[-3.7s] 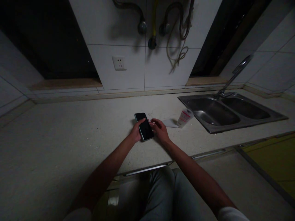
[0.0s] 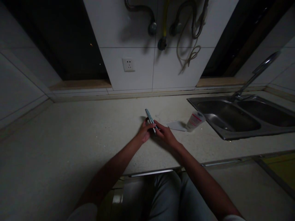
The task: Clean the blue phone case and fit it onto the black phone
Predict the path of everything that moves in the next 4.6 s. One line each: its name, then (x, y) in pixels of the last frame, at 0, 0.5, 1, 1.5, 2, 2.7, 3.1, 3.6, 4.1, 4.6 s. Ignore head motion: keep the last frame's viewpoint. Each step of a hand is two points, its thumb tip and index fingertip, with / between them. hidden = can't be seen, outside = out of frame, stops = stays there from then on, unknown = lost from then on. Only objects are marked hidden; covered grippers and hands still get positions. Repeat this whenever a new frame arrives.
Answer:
black smartphone: (150, 120) (150, 121) (153, 125) (151, 131) (152, 136) (145, 117) (143, 122) (141, 124) (141, 124) (139, 124)
blue phone case: (152, 120) (152, 121) (154, 123) (152, 125) (153, 126) (166, 124) (159, 131) stops
left hand: (156, 125)/(152, 118) (154, 125)/(152, 121) (153, 129)/(153, 125) (150, 134)/(154, 127) (147, 135)/(154, 128) (148, 119)/(143, 114) (147, 126)/(138, 117) (146, 126)/(137, 121) (143, 126)/(136, 122) (143, 126)/(133, 123)
right hand: (155, 130)/(152, 122) (155, 136)/(151, 121) (154, 136)/(151, 124) (155, 139)/(150, 130) (158, 136)/(154, 129) (171, 125)/(173, 121) (164, 131)/(163, 127) (162, 133)/(163, 126) stops

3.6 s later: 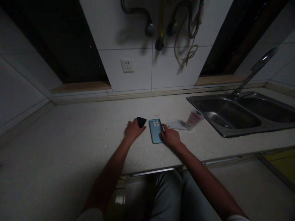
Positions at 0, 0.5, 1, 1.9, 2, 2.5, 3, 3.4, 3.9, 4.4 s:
black smartphone: (140, 123) (140, 124) (137, 124) (140, 125) (135, 128) stops
blue phone case: (156, 131) (156, 131) (156, 130) (162, 125) stops
white wiping tissue: (177, 125) (177, 125) (177, 125) (170, 124) (168, 122) (163, 130) hidden (168, 126) (156, 133) (158, 128)
left hand: (145, 126)/(136, 121) (143, 126)/(136, 122) (142, 126)/(133, 123) (144, 121)/(140, 116) (148, 122)/(145, 115) (164, 130)/(161, 131) (160, 126)/(154, 128) (155, 124)/(154, 122) (157, 126)/(155, 124) (157, 129)/(156, 124)
right hand: (162, 132)/(162, 125) (162, 132)/(162, 126) (162, 132)/(162, 126) (171, 126)/(170, 127) (169, 124)/(168, 125) (167, 124)/(166, 125) (167, 123)/(165, 125) (171, 120)/(169, 126) (199, 128)/(197, 131) (187, 121)/(190, 120)

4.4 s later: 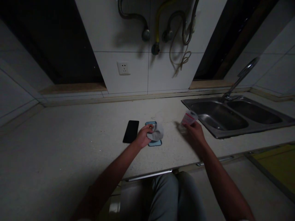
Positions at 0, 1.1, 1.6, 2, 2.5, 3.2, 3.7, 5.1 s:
white wiping tissue: (156, 133) (161, 140) (163, 141) (162, 140) (165, 141) (161, 129) (161, 134) (156, 135)
white and pink cleanser tube: (189, 120) (173, 124) (174, 126) (174, 126) (179, 125) (183, 121) (177, 127) (182, 123)
left hand: (153, 132)/(152, 127) (167, 128)/(165, 128) (167, 130)/(165, 131) (167, 130)/(165, 131) (167, 128)/(168, 128) (159, 128)/(159, 123) (161, 130)/(162, 126) (160, 124)/(158, 127)
right hand: (183, 123)/(185, 122) (176, 123)/(172, 122) (177, 123)/(175, 124) (177, 124)/(175, 124) unknown

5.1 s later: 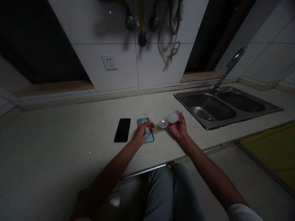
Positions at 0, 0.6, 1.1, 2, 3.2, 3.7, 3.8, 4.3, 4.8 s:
blue phone case: (145, 129) (145, 129) (145, 129) (145, 129) (147, 134) (145, 135) (145, 135) (143, 135) (141, 131)
white wiping tissue: (147, 132) (149, 134) (148, 135) (143, 125) (151, 121) (157, 117) (153, 117) (143, 130) (145, 141)
white and pink cleanser tube: (172, 118) (166, 122) (170, 122) (178, 116) stops
left hand: (151, 121)/(149, 123) (154, 125)/(150, 126) (154, 122)/(151, 125) (141, 116)/(141, 117) (145, 123)/(146, 122) (141, 117)/(149, 118) (141, 116)/(150, 119) (137, 117)/(146, 118) (136, 117)/(145, 118)
right hand: (179, 112)/(177, 112) (162, 123)/(164, 121) (165, 122)/(167, 120) (162, 125)/(162, 120) (150, 118)/(152, 119) (155, 116)/(154, 115) (153, 119)/(151, 117) (143, 139)/(138, 138) (150, 143)/(152, 145)

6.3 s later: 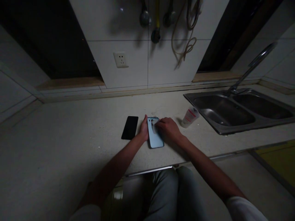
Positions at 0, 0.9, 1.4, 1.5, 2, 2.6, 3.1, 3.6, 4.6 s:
white wiping tissue: (155, 127) (163, 127) (170, 137) (171, 138) (166, 121) (154, 118) (153, 140) (160, 125) (164, 136)
left hand: (148, 115)/(158, 116) (148, 114)/(157, 116) (158, 120)/(156, 116) (155, 118)/(155, 115) (150, 116)/(160, 116) (150, 116)/(162, 118) (146, 116)/(159, 119) (150, 116)/(161, 118) (147, 117)/(160, 121)
right hand: (158, 127)/(157, 127) (165, 122)/(165, 122) (160, 122)/(159, 125) (158, 126)/(157, 126) (168, 114)/(170, 113) (157, 130)/(150, 126) (160, 151)/(150, 148) (163, 128)/(156, 121) (167, 150)/(157, 141)

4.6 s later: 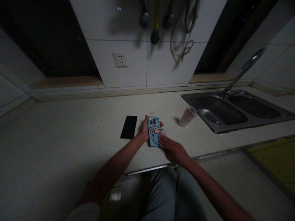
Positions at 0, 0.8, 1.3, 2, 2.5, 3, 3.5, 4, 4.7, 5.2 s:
black smartphone: (129, 127) (129, 127) (129, 127) (129, 127) (129, 127) (129, 127) (132, 126) (133, 124) (149, 126) (152, 127)
white wiping tissue: (163, 135) (160, 118) (153, 139) (155, 147) (175, 136) (172, 129) (167, 133) (168, 133) (167, 133) (166, 112)
left hand: (147, 116)/(159, 120) (152, 117)/(161, 119) (149, 117)/(159, 120) (145, 116)/(157, 119) (156, 118)/(153, 117) (159, 125)/(157, 120) (139, 121)/(133, 115) (139, 119)/(131, 118) (148, 116)/(153, 117) (143, 114)/(157, 117)
right hand: (166, 148)/(157, 140) (160, 116)/(157, 111) (154, 146)/(146, 140) (159, 149)/(152, 147) (177, 139)/(173, 136) (170, 129)/(172, 133) (166, 133)/(165, 137) (166, 133)/(166, 136) (166, 133)/(164, 134) (163, 115)/(162, 111)

